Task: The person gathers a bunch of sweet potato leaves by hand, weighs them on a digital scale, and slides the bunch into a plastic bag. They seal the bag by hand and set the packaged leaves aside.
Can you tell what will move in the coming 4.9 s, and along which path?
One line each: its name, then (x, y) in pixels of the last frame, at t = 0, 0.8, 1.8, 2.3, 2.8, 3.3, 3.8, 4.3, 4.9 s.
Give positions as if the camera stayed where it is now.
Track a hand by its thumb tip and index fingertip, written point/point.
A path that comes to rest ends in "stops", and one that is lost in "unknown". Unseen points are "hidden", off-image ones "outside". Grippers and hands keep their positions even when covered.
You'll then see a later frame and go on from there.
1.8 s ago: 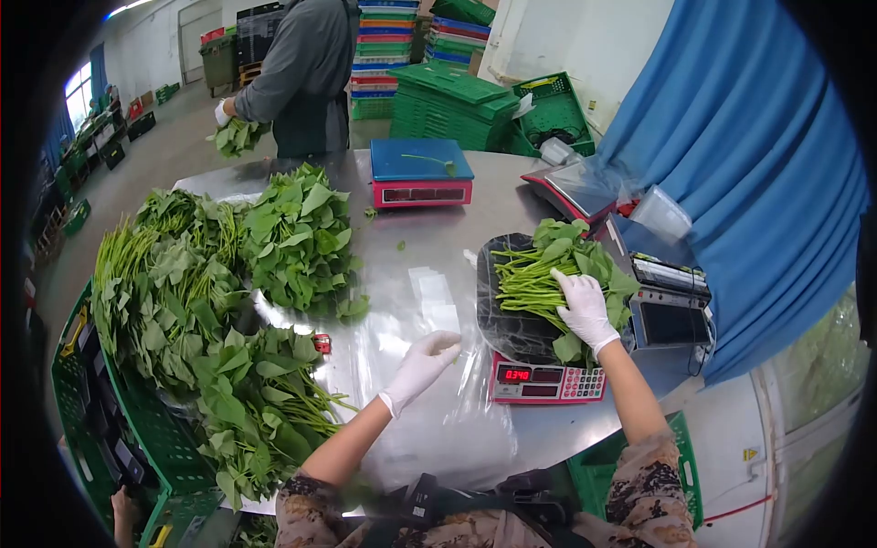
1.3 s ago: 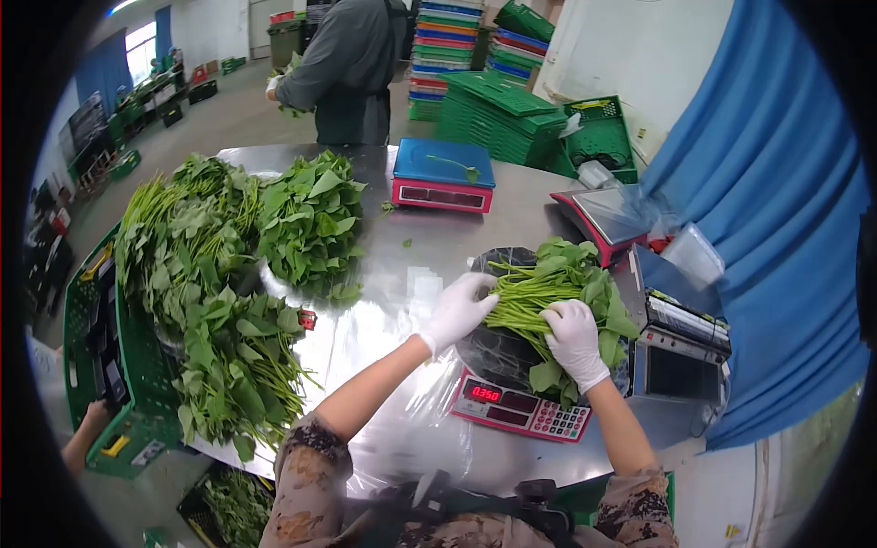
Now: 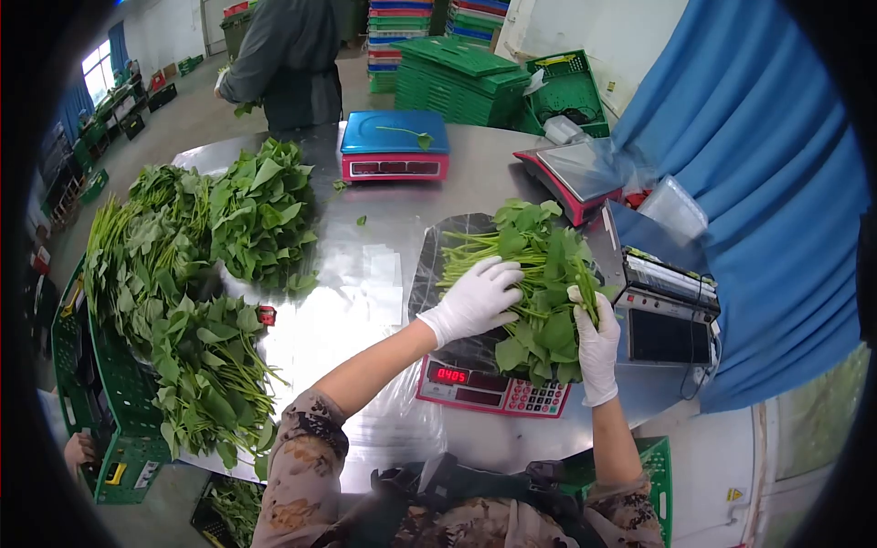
bunch of sweet potato leaves: (534, 285) (539, 285) (523, 285) (511, 270) (523, 274) (530, 276) (538, 287) (534, 289) (528, 290)
small sprig of sweet potato leaves: (588, 299) (623, 407) (596, 413) stops
sweet potato stem with leaves: hidden hidden hidden hidden (501, 327) (535, 369) (662, 360) (614, 386) (624, 403)
left hand: (514, 317)/(518, 296) (492, 299)/(495, 279) (451, 310)/(452, 294) (443, 292)/(442, 277) (486, 292)/(496, 251) (492, 268)/(498, 245) (490, 279)/(505, 242) (458, 300)/(461, 266) (456, 301)/(458, 274)
right hand: (575, 309)/(575, 296) (640, 385)/(641, 383) (600, 337)/(597, 329) (508, 304)/(512, 294) (518, 325)/(514, 311) (560, 355)/(550, 341) (671, 349)/(671, 342) (614, 383)/(617, 377) (600, 385)/(609, 374)

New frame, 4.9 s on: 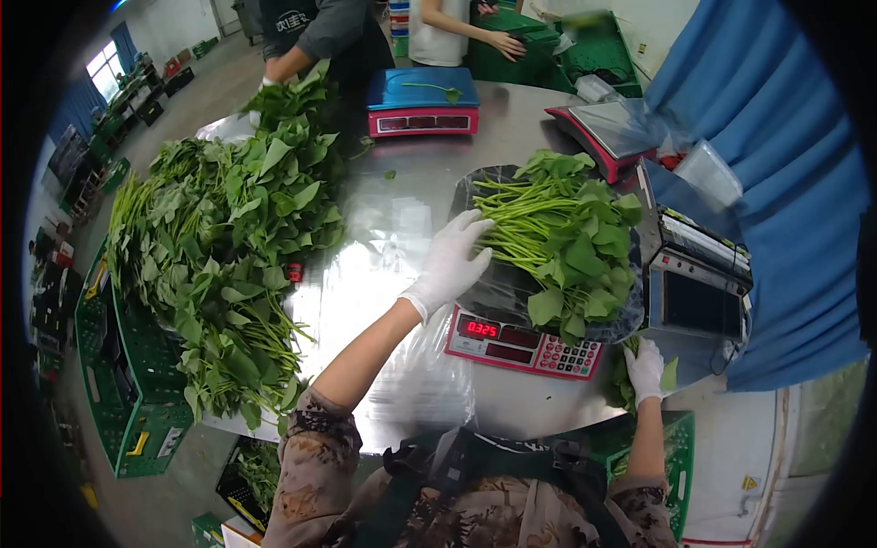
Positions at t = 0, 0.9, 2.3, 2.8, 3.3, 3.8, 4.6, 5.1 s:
black marble-patterned sheet: (537, 260) (531, 253) (536, 236) (533, 242) stops
left hand: (487, 250)/(490, 222) (497, 325)/(521, 298) (543, 250)/(537, 238) (542, 248)/(543, 237) (541, 248)/(543, 240) (541, 250)/(538, 242) stops
right hand: (632, 349)/(641, 338) (525, 189)/(529, 150) (547, 212)/(542, 199) (550, 160)/(547, 157) (528, 201)/(532, 200) (526, 194)/(528, 196) (530, 193)/(534, 195) (513, 167)/(514, 165)

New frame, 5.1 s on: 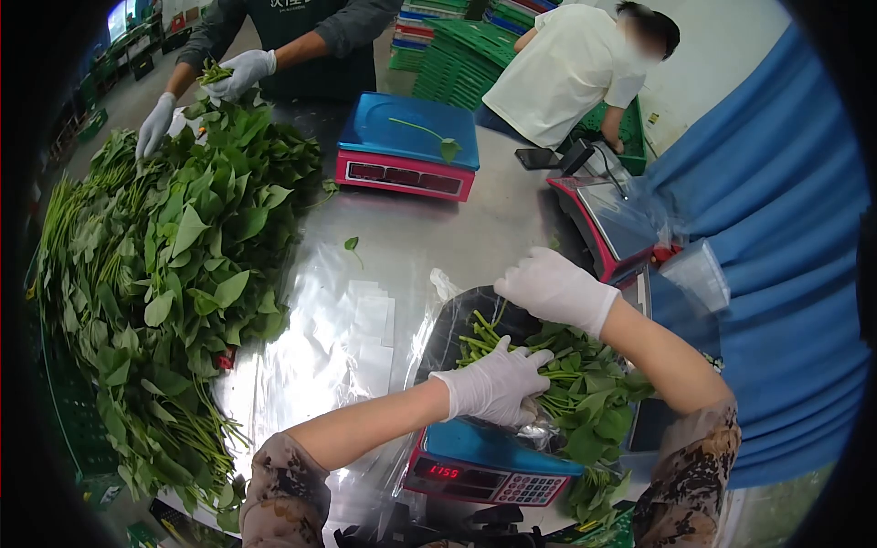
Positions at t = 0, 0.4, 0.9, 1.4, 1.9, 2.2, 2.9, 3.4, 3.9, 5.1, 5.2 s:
bunch of sweet potato leaves: (565, 378) (563, 376) (570, 381) (563, 421) (550, 457) (562, 464) (567, 451) (569, 450) (565, 449) (545, 517) (543, 516)
black marble-patterned sheet: (507, 351) (510, 351) (521, 354) (546, 392) (547, 425) (564, 441) (560, 429) (560, 426) (555, 425) (470, 494) (471, 497)
single sweet potato leaf with stalk: (532, 318) (374, 215) (332, 274) stops
left hand: (530, 416)/(529, 391) (527, 419)/(527, 393) (530, 416)/(526, 397) (530, 431)/(525, 412) (523, 449)/(522, 431) (526, 491)/(550, 451) (530, 451)/(573, 416) (531, 446)/(570, 418) (531, 447)/(570, 419) (460, 524)/(441, 465) (457, 530)/(437, 470)
right hand: (518, 296)/(519, 293) (365, 197)/(349, 156) (569, 292)/(559, 320) (557, 475)/(588, 399) (535, 494)/(578, 435) (554, 473)/(582, 433) (563, 482)/(611, 406) (562, 482)/(601, 411) (560, 475)/(592, 409) outside/(515, 504) outside/(513, 498)

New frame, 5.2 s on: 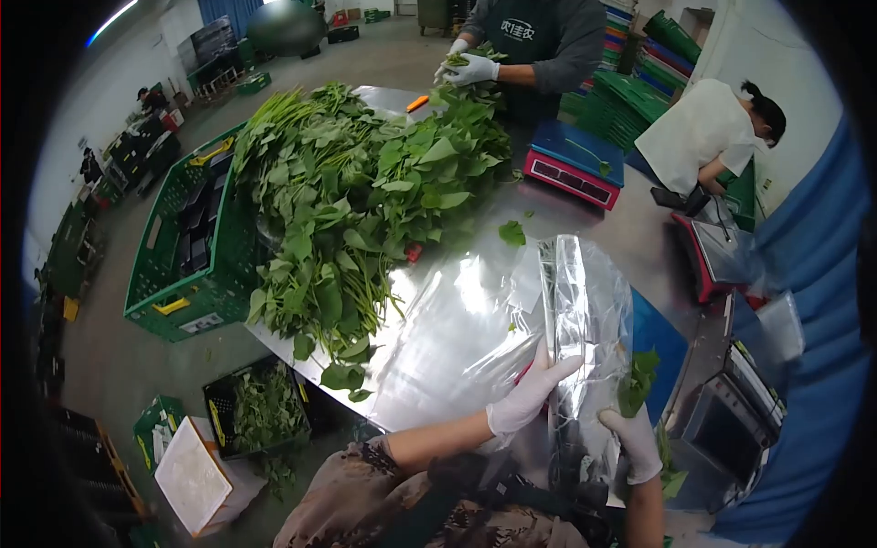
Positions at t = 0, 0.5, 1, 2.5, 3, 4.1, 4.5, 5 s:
bunch of sweet potato leaves: (633, 384) (643, 398) (615, 412) (567, 472) (553, 470) (551, 408) (546, 379) (554, 367)
black marble-patterned sheet: (589, 349) (612, 358) (586, 366) (522, 424) (511, 426) (510, 357) (501, 351) (510, 335)
clear plastic bag: hidden (465, 360) (465, 342) (466, 353) (477, 323) (487, 283) (503, 292) (511, 317)
left hand: (577, 359)/(570, 329) (450, 338)/(456, 309) (454, 350)/(454, 337) (493, 301)/(491, 297) (503, 287)/(504, 277) (529, 398)/(544, 367) (466, 305)/(491, 294) (489, 351)/(506, 339)
right hand: (601, 416)/(611, 380) (616, 411)/(623, 389) (574, 422)/(598, 403) (511, 494)/(551, 462) (503, 489)/(541, 463) (507, 416)/(537, 396) (501, 393)/(526, 372) (508, 375)/(537, 356)

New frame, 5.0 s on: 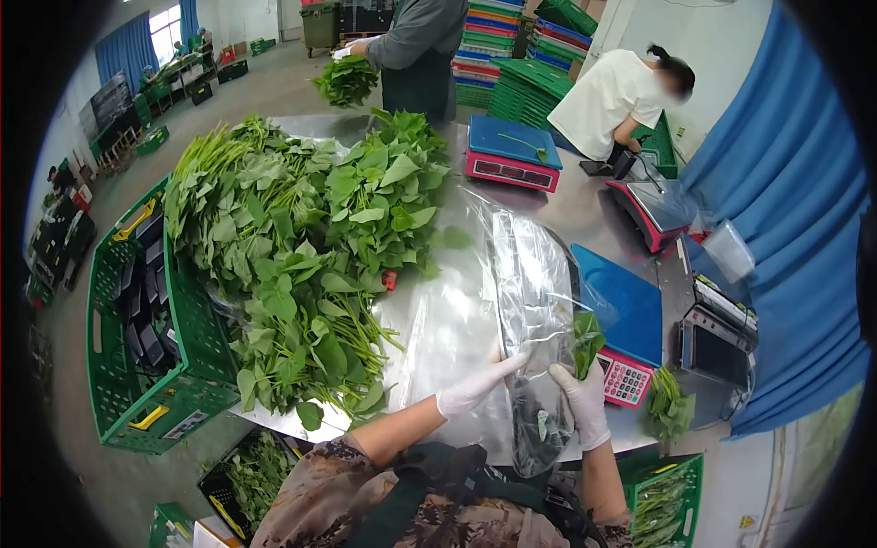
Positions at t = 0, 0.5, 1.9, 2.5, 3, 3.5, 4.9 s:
bunch of sweet potato leaves: (584, 345) (581, 339) (583, 327) (570, 296) (517, 271) (494, 212) (496, 245)
black marble-patterned sheet: (534, 332) (530, 330) (535, 313) (522, 286) (603, 307) (608, 223) (616, 299)
clear plastic bag: (528, 315) (533, 314) (523, 301) (502, 289) (504, 299) (495, 224) (495, 263)
left hand: (524, 353)/(525, 337) (505, 352)/(522, 340) (499, 319)/(456, 273) (508, 345)/(525, 324) (468, 301)/(534, 306) (479, 293)/(455, 244) (472, 285)/(438, 214)
right hand: (551, 367)/(564, 342) (553, 360)/(561, 332) (548, 360)/(563, 330) (524, 333)/(542, 295) (584, 331)/(585, 260) (562, 236)/(570, 228) (608, 387)/(618, 352)

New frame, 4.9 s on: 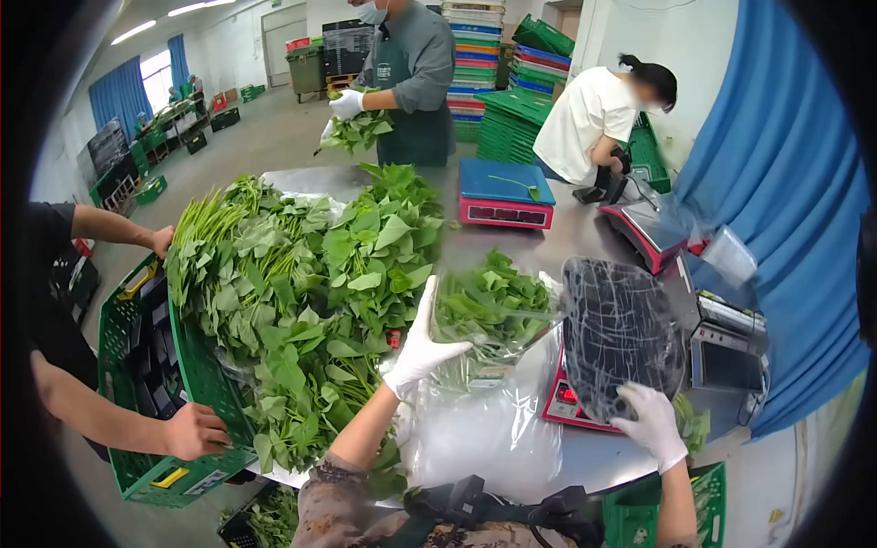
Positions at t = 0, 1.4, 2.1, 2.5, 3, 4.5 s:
bunch of sweet potato leaves: (493, 304) (481, 305) (473, 417) (509, 447) (504, 439) (505, 440)
clear plastic bag: (493, 322) (482, 308) (479, 415) (510, 449) (512, 441) (513, 439)
left hand: (472, 347)/(434, 278) (436, 257)/(439, 258) (551, 340)/(545, 335) (565, 398)/(576, 379) (521, 448)/(528, 423) (517, 447)/(527, 428)
right hand: (616, 425)/(624, 390) (588, 312)/(594, 306) (550, 492)/(554, 488) (544, 516)/(535, 507) (568, 474)/(569, 467) (549, 469)/(554, 462)

